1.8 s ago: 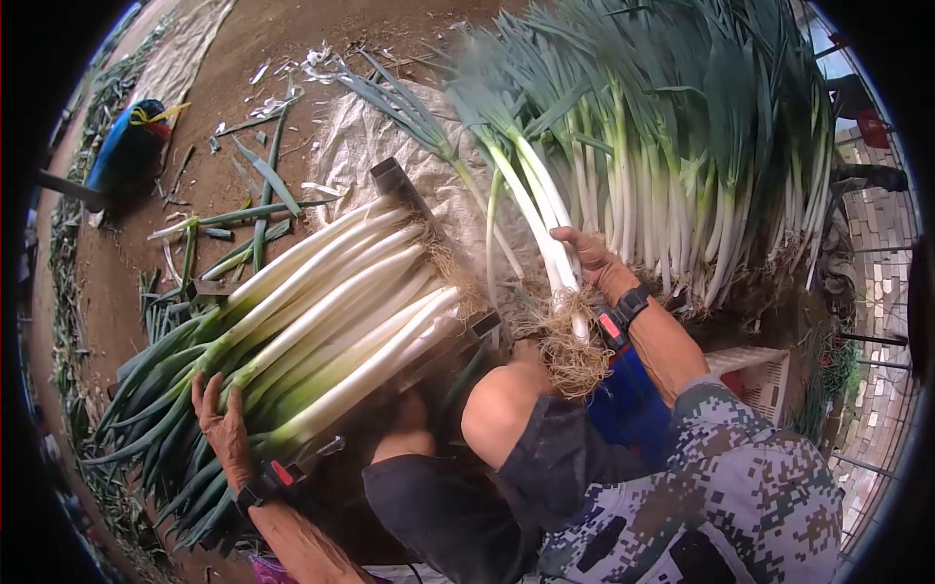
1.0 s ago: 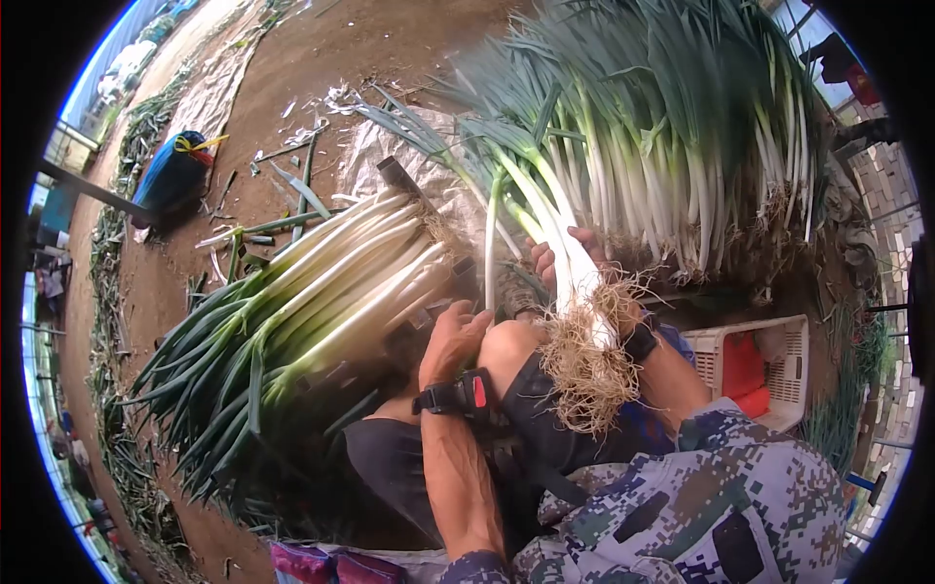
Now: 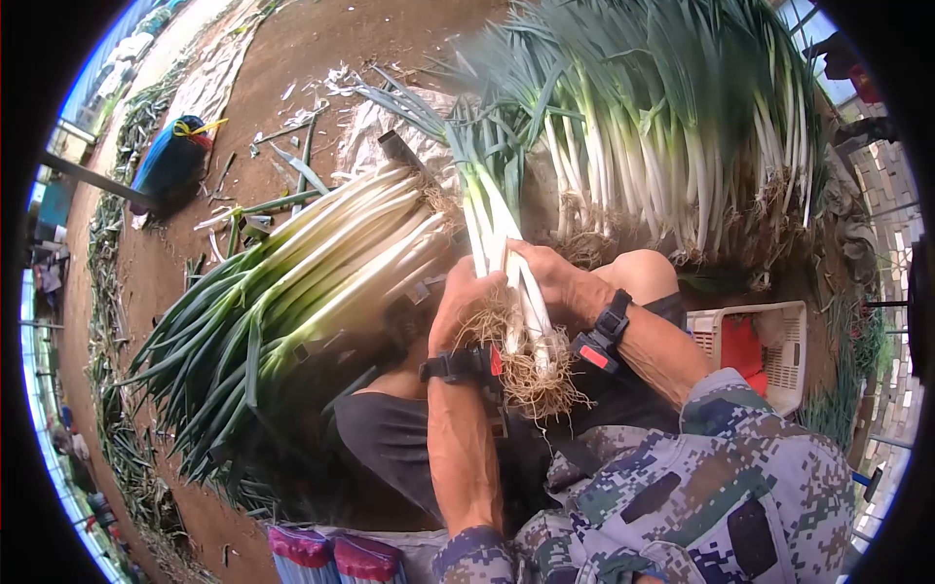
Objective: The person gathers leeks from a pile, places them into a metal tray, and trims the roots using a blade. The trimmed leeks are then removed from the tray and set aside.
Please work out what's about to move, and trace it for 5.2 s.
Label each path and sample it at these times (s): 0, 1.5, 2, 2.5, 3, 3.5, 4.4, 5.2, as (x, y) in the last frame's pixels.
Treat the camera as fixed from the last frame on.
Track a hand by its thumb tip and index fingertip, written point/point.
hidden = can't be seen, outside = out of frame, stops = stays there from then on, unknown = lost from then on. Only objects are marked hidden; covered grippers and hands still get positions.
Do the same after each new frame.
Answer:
bunch of leeks: (492, 212) (508, 247) (474, 253) (199, 245) (258, 325) (245, 312) (252, 273) (235, 249)
left hand: (502, 273)/(504, 269) (562, 384)/(528, 327) (550, 406)/(526, 328) (411, 249)/(350, 249) (276, 374)/(263, 367) (263, 358)/(248, 345) (223, 307)/(224, 296) (189, 267)/(188, 249)
right hand: (506, 239)/(488, 257) (535, 259)/(498, 270) (550, 220)/(500, 224) (240, 257)/(222, 223) (353, 281)/(339, 261) (349, 278)/(341, 253) (324, 260)/(315, 227) (336, 245)/(324, 230)

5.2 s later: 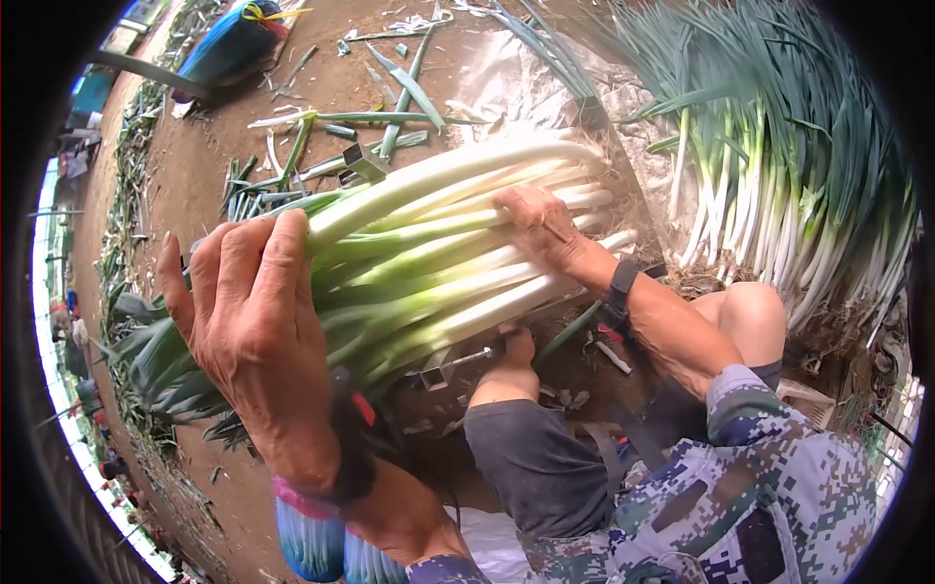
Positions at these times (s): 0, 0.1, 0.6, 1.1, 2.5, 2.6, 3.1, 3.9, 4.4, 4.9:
bunch of leeks: (402, 234) (403, 234) (412, 241) (408, 246) (361, 256) stops
left hand: (293, 251)/(295, 217) (294, 257)/(300, 218) (358, 254)/(343, 233) (378, 267)/(358, 244) (250, 363)/(233, 376) (248, 350)/(232, 363) (243, 351)/(224, 347) (162, 411)/(190, 393) (261, 335)/(215, 338) (232, 369)/(237, 357)
right hand: (498, 222)/(490, 199) (496, 233)/(486, 204) (494, 227)/(486, 205) (476, 195)/(484, 171) (477, 205)/(474, 172) stops

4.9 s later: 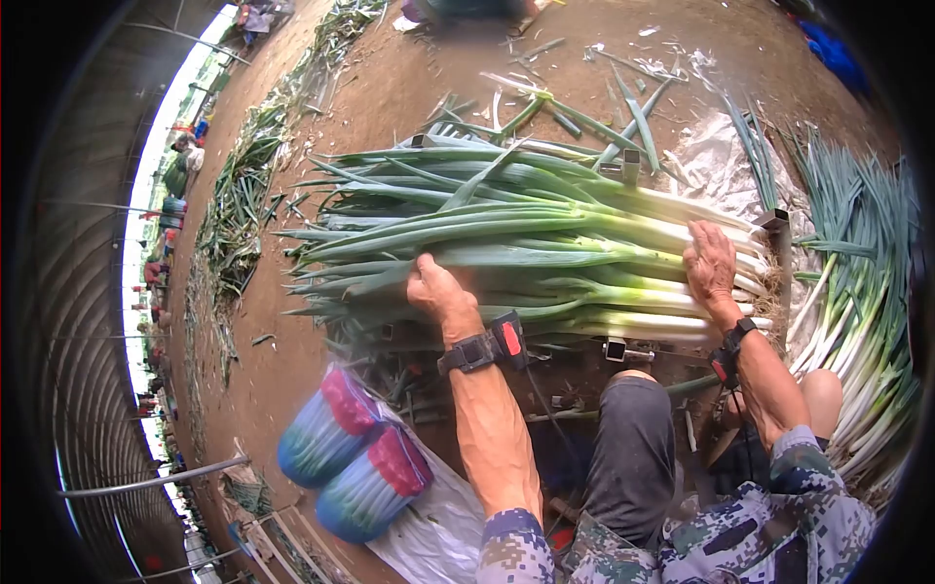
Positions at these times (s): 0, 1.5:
left hand: (420, 252)/(425, 246) (500, 230)/(495, 207)

